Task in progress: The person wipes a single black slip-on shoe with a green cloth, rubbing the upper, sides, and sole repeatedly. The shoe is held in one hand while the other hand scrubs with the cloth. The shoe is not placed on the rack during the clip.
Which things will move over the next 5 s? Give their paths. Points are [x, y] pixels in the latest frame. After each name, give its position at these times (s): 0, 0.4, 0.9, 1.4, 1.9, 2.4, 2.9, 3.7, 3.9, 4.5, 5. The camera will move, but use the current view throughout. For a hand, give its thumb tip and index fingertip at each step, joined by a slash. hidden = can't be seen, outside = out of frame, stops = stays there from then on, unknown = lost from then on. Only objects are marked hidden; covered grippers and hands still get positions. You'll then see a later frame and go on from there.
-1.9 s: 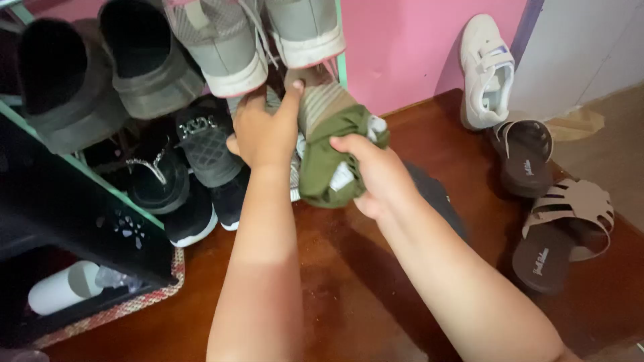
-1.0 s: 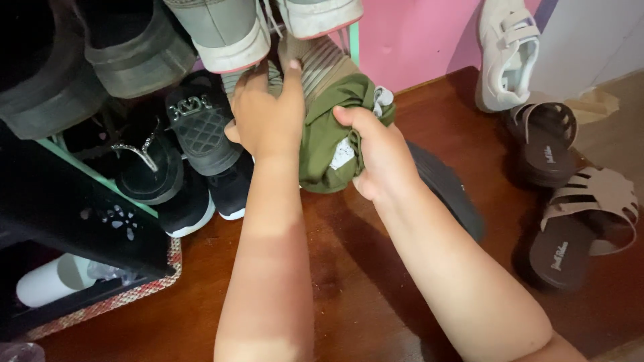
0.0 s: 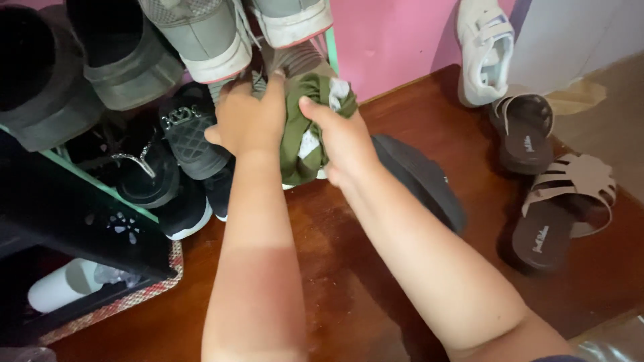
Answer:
green cloth: [310, 129] [312, 120] [324, 163] [434, 179] [439, 220] [387, 220] [337, 225] [389, 194] [362, 218] [370, 208] [334, 244]
black slip-on shoe: [421, 183] [421, 183] [421, 183] [421, 183] [367, 210] [284, 244] [289, 244] [301, 242] [298, 241] [301, 237] [287, 236]
left hand: [276, 71]/[260, 74] [273, 77]/[258, 87] [280, 107]/[245, 91] [300, 203]/[282, 181] [318, 213]/[310, 198] [296, 247]/[271, 198] [295, 282]/[274, 207] [290, 275]/[265, 202] [289, 270]/[262, 201] [292, 253]/[258, 198] [296, 248]/[260, 201]
right hand: [303, 101]/[306, 86] [299, 88]/[310, 85] [314, 129]/[336, 122] [421, 188]/[457, 166] [441, 248]/[456, 236] [395, 219]/[391, 185] [347, 243]/[336, 209] [393, 200]/[396, 166] [366, 226]/[352, 193] [372, 216]/[373, 193] [332, 263]/[323, 248]

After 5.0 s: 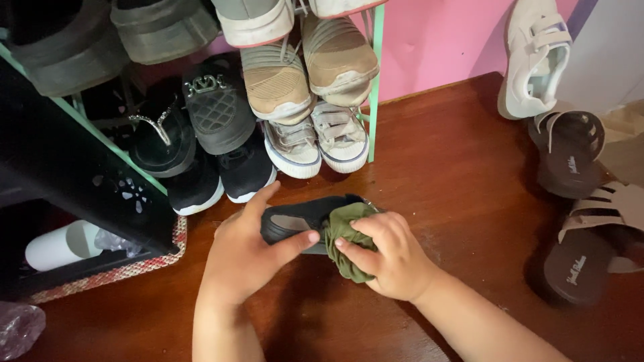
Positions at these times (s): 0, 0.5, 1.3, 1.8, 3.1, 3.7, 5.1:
green cloth: [349, 239] [372, 229] [365, 226] [428, 202] [409, 219] [380, 238] [415, 213]
black slip-on shoe: [314, 223] [322, 216] [319, 229] [332, 231] [352, 236] [343, 240] [347, 234]
left hand: [312, 238]/[278, 185] [305, 241]/[274, 184] [314, 271]/[303, 190] [313, 277]/[314, 193] [332, 243]/[311, 167] [332, 252]/[329, 173] [308, 249]/[312, 230]
right hand: [345, 259]/[338, 242] [377, 244]/[384, 242] [356, 242]/[356, 209] [424, 195]/[445, 174] [405, 206]/[399, 191] [377, 242]/[362, 216] [414, 210]/[417, 204]

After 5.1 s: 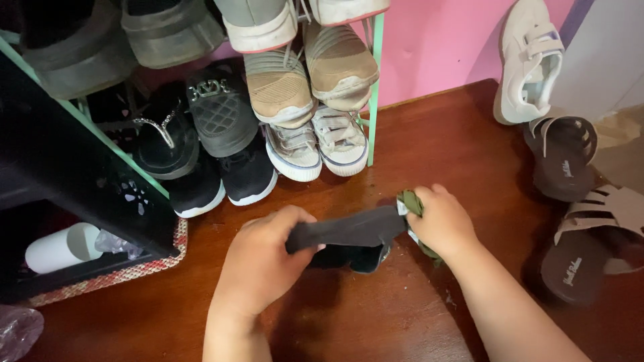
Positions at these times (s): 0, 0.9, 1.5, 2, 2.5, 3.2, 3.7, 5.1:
green cloth: [414, 216] [411, 215] [376, 222] [408, 212] [409, 215] [383, 222] [394, 237] [344, 244]
black slip-on shoe: [347, 236] [345, 240] [338, 247] [335, 237] [332, 239] [317, 247] [332, 220] [396, 219]
left hand: [309, 251]/[313, 232] [310, 252]/[311, 236] [306, 257]/[311, 241] [301, 252]/[291, 240] [301, 241]/[288, 240] [281, 241]/[280, 245] [323, 234]/[316, 188] [317, 209]/[312, 242]
right hand: [413, 214]/[415, 208] [410, 212]/[408, 200] [377, 226]/[372, 207] [409, 205]/[407, 186] [407, 212]/[405, 193] [383, 224]/[389, 204] [400, 236]/[400, 201] [341, 248]/[345, 216]

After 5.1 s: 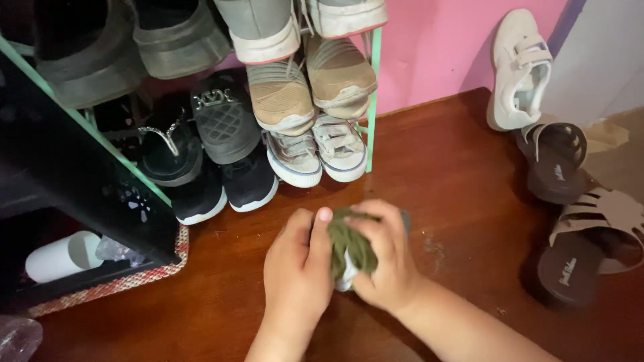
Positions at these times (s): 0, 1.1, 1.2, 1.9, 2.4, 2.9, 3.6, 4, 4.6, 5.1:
green cloth: [350, 247] [364, 227] [382, 211] [358, 234] [408, 202] [375, 220] [368, 257] [407, 215] [357, 242] [407, 206]
black slip-on shoe: [401, 223] [338, 228] [347, 229] [341, 238] [358, 230] [344, 230] [335, 250] [352, 246] [326, 256] [344, 254]
left hand: [324, 214]/[319, 246] [312, 207]/[309, 234] [305, 205]/[302, 237] [325, 211]/[319, 242] [312, 206]/[303, 239] [322, 210]/[310, 237] [345, 282]/[327, 266] [326, 265]/[302, 265] [314, 267]/[304, 254] [312, 271]/[292, 280]
right hand: [347, 251]/[351, 220] [368, 234]/[367, 206] [388, 221]/[387, 195] [368, 239]/[362, 210] [416, 210]/[417, 183] [383, 231]/[380, 198] [378, 269]/[363, 231] [411, 213]/[408, 201] [362, 252]/[361, 223] [412, 211]/[416, 186]

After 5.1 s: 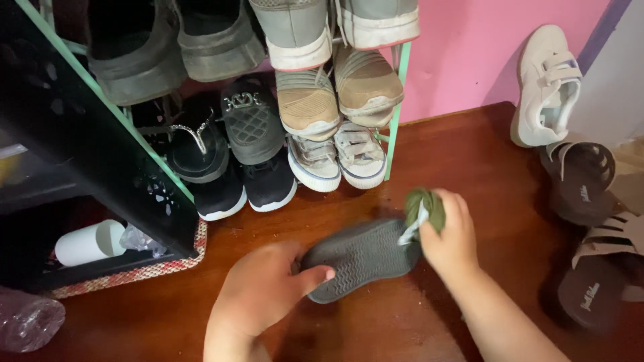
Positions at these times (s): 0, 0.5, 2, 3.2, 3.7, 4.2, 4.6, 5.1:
green cloth: [423, 213] [402, 219] [362, 270] [410, 215] [374, 274] [411, 210] [387, 255] [414, 212]
black slip-on shoe: [360, 257] [357, 255] [344, 248] [358, 251] [351, 251] [362, 247] [358, 229] [371, 233]
left hand: [329, 272]/[307, 280] [329, 266]/[311, 273] [335, 272]/[313, 276] [325, 257]/[310, 267] [355, 292]/[327, 281] [340, 262]/[316, 265] [352, 225]/[328, 250] [333, 210]/[320, 240]
right hand: [427, 218]/[434, 193] [407, 230]/[409, 206] [357, 274]/[359, 248] [413, 223]/[415, 205] [360, 278]/[363, 250] [415, 219]/[415, 202] [386, 248]/[385, 227] [417, 220]/[416, 206]

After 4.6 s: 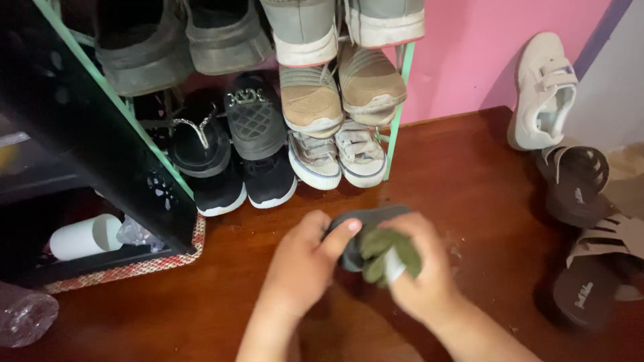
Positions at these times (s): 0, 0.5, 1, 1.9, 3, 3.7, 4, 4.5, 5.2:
green cloth: [388, 255] [413, 214] [376, 248] [395, 205] [399, 194] [403, 201] [386, 207] [395, 204] [367, 220]
black slip-on shoe: [360, 229] [373, 233] [365, 214] [350, 229] [366, 229] [367, 230] [358, 233] [365, 232] [351, 235]
left hand: [355, 225]/[330, 249] [336, 210]/[322, 240] [350, 210]/[339, 237] [322, 196]/[327, 197] [316, 201]/[324, 207] [318, 198]/[326, 208] [324, 201]/[331, 209] [330, 201]/[333, 212] [337, 200]/[336, 210]
right hand: [388, 248]/[387, 228] [417, 222]/[416, 209] [372, 245]/[367, 226] [390, 206]/[408, 166] [400, 207]/[402, 181] [402, 214]/[406, 199] [391, 215]/[387, 184] [396, 218]/[397, 197] [371, 234]/[369, 197]

